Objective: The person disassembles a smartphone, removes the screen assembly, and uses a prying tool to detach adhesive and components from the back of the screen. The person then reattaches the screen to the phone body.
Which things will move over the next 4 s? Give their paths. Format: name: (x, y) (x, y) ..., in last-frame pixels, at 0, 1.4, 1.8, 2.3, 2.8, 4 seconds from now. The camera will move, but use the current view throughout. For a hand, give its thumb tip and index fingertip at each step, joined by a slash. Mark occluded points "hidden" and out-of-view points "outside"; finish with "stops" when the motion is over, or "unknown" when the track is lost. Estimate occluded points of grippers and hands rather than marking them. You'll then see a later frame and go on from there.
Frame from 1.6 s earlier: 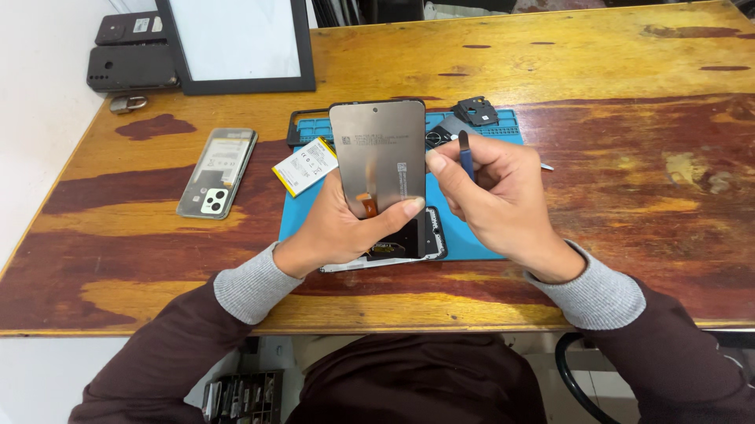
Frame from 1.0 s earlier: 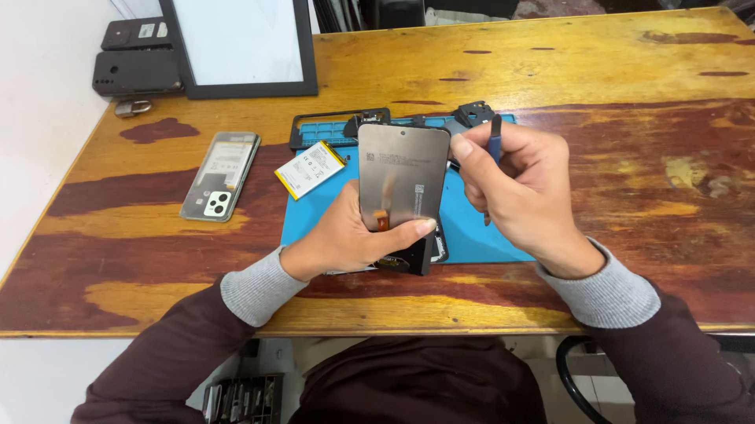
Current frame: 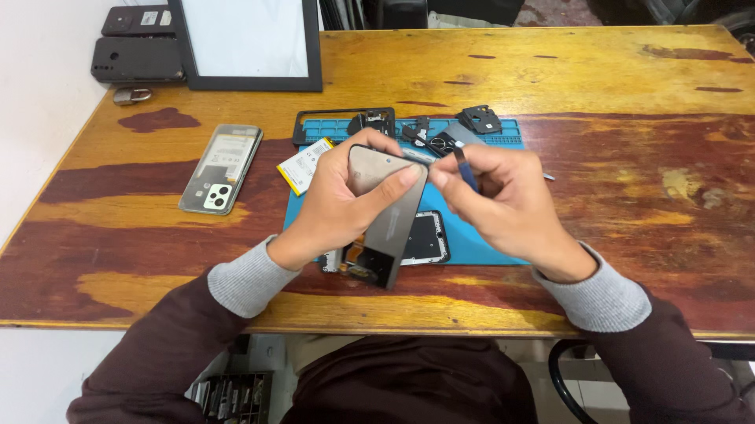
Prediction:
phone screen panel with orange flex cable: (380, 217) (355, 228) (348, 231) (341, 217) (348, 216) (365, 226)
blue-handled metal pry tool: (470, 179) (455, 222) (448, 229) (442, 224) (463, 215) (467, 195)
left hand: (411, 178)/(403, 163) (403, 239)/(367, 214) (400, 242)/(385, 210) (395, 211)/(385, 186) (399, 209)/(396, 183) (408, 229)/(393, 202)
right hand: (438, 179)/(435, 184) (435, 236)/(442, 249) (430, 239)/(435, 249) (422, 221)/(424, 211) (432, 208)/(427, 208) (434, 199)/(423, 202)

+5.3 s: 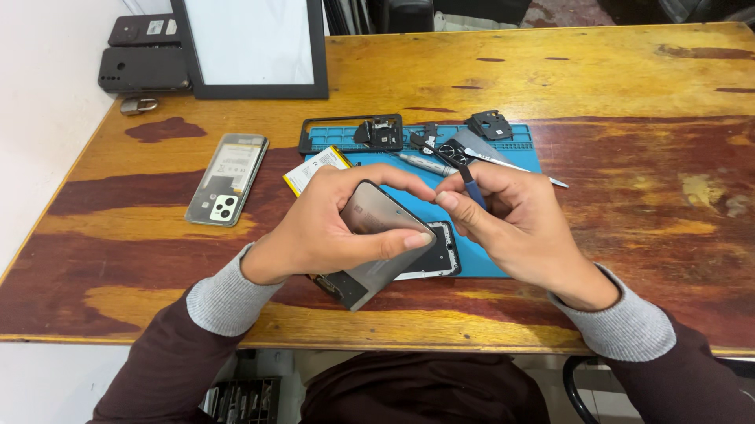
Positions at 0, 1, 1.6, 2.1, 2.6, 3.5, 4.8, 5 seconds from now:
phone screen panel with orange flex cable: (372, 245) (369, 248) (366, 243) (361, 233) (358, 234) stops
blue-handled metal pry tool: (477, 196) (475, 196) (477, 197) (472, 197) (479, 196) (447, 224) (470, 203) (466, 199)
left hand: (413, 244)/(425, 198) (415, 243)/(427, 203) (411, 236)/(423, 199) (413, 220)/(411, 199) (415, 218)/(409, 202) (412, 221)/(409, 206) (415, 224)/(411, 210) (415, 231)/(408, 212)
right hand: (444, 199)/(443, 206) (444, 202)/(441, 201) (450, 197)/(443, 198) (460, 209)/(444, 211) (443, 203)/(432, 202) (431, 231)/(428, 215) (444, 201)/(436, 202) (437, 205)/(431, 204)

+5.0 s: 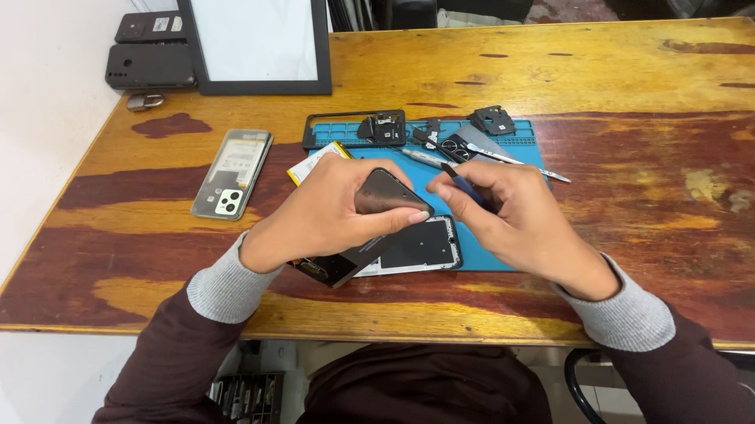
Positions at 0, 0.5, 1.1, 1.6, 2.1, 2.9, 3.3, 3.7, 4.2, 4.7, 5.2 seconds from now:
phone screen panel with orange flex cable: (361, 230) (359, 232) (358, 233) (357, 229) (357, 231) (362, 224) (362, 222) (365, 222) (371, 217) (371, 225) (395, 184)
blue-handled metal pry tool: (471, 191) (469, 201) (448, 212) (458, 203) (448, 210) (469, 196) (472, 198) (456, 207) (472, 195) (484, 205) (506, 161)
left hand: (420, 221)/(414, 203) (416, 226)/(408, 211) (418, 219)/(416, 198) (417, 217)/(416, 197) (418, 216)/(414, 197) (419, 207)/(413, 195) (417, 204)/(413, 193) (420, 200)/(411, 189) (417, 192)/(406, 183) (419, 211)/(404, 201) (364, 173)/(381, 110)
right hand: (442, 197)/(436, 196) (435, 213)/(429, 211) (434, 217)/(429, 200) (438, 204)/(433, 191) (432, 214)/(428, 198) (446, 193)/(445, 184) (442, 197)/(436, 191) (440, 208)/(441, 191) (454, 191)/(461, 178) (452, 191)/(447, 166) (473, 157)/(470, 165)

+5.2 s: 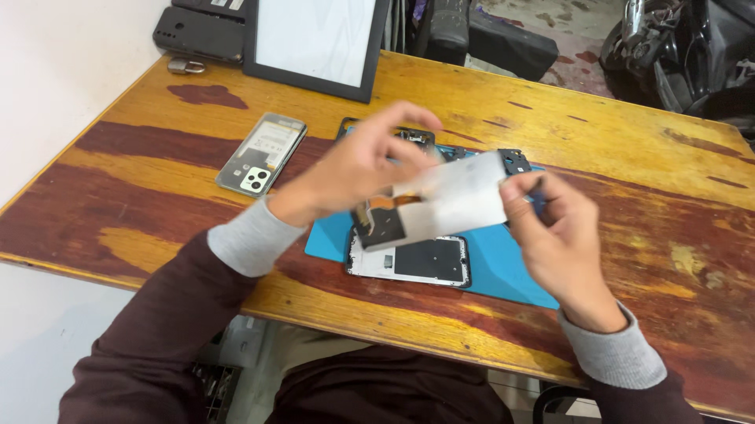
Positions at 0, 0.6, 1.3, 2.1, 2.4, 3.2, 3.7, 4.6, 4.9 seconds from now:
phone screen panel with orange flex cable: (434, 200) (355, 131) (384, 133) (394, 130) (397, 129) (418, 124) (405, 122) (386, 152) (392, 156)
blue-handled metal pry tool: (534, 203) (505, 219) (478, 210) (482, 217) (484, 219) (480, 222) (477, 222) (463, 235) (461, 244)
left hand: (425, 183)/(437, 132) (418, 150)/(425, 111) (441, 166)/(449, 141) (447, 178)/(455, 159) (448, 183)/(454, 162) (447, 194)/(448, 180) (444, 187)/(442, 179) (442, 177)/(450, 177) (446, 178)/(457, 178)
right hand: (506, 193)/(500, 199) (497, 196)/(485, 205) (471, 203)/(452, 199) (469, 208)/(455, 206) (471, 211)/(457, 211) (468, 219)/(456, 193) (465, 221)/(454, 199) (463, 213)/(475, 223) (461, 215)/(471, 224)

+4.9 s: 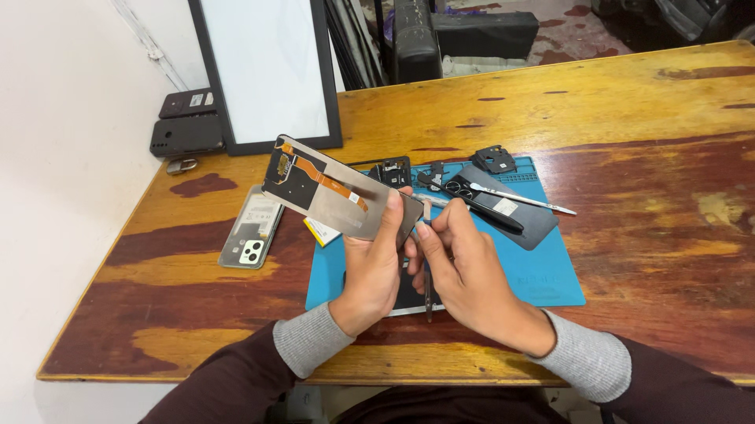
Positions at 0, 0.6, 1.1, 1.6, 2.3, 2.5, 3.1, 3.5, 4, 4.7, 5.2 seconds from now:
phone screen panel with orange flex cable: (340, 194) (342, 195) (344, 170) (360, 173) (398, 204) (403, 209) (424, 222) (432, 213) (427, 209) (407, 234) (409, 258)
blue-handled metal pry tool: (427, 259) (425, 264) (442, 233) (452, 232) (463, 208) (466, 201) (482, 172) (512, 185) (507, 180) (489, 218) (492, 233)
left hand: (394, 200)/(413, 194) (390, 192)/(415, 190) (402, 194)/(410, 192) (411, 218)/(413, 211) (435, 258)/(435, 232) (439, 265)/(437, 247) (441, 283)/(433, 272) (431, 284)/(429, 268) (425, 283)/(428, 264) (374, 299)/(389, 270) (368, 321)/(379, 298)
right hand: (418, 231)/(433, 237) (417, 233)/(427, 240) (428, 214)/(440, 222) (427, 216)/(435, 224) (446, 191)/(454, 205) (448, 187)/(457, 199) (469, 172)/(463, 178) (497, 170)/(481, 171) (493, 175)/(481, 177) (484, 229)/(492, 251) (489, 249)/(478, 252)

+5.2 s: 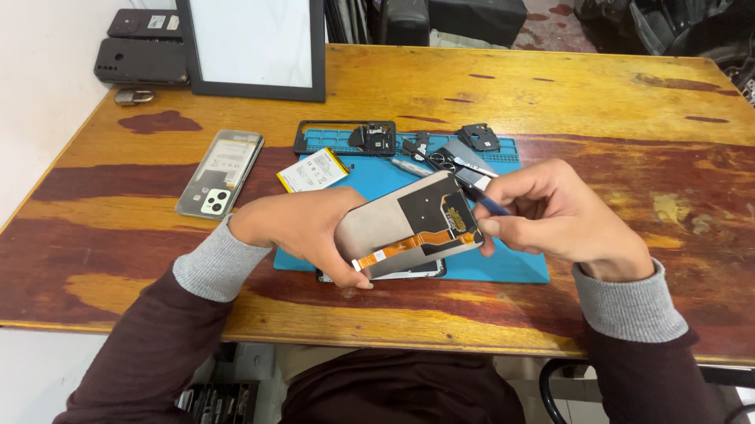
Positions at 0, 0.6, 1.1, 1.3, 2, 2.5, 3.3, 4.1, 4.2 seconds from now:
phone screen panel with orange flex cable: (408, 226) (408, 227) (411, 232) (412, 234) (413, 237) (416, 227) (351, 120) (380, 146) (380, 146)
blue-handled metal pry tool: (495, 210) (492, 207) (491, 203) (492, 200) (496, 193) (502, 180) (458, 200) (430, 227) (430, 227)
left hand: (358, 286)/(369, 264) (359, 284)/(360, 266) (362, 289)/(364, 270) (363, 286)/(364, 268) (360, 292)/(362, 266) (368, 271)/(380, 237) (360, 129)/(351, 100) (402, 175)/(384, 120) (402, 176)/(384, 120)
right hand: (491, 225)/(479, 227) (482, 221)/(486, 238) (479, 214)/(481, 239) (479, 210)/(477, 235) (478, 204)/(480, 221) (482, 192)/(471, 196) (432, 180)/(422, 187) (406, 236)/(403, 250) (407, 237)/(401, 249)

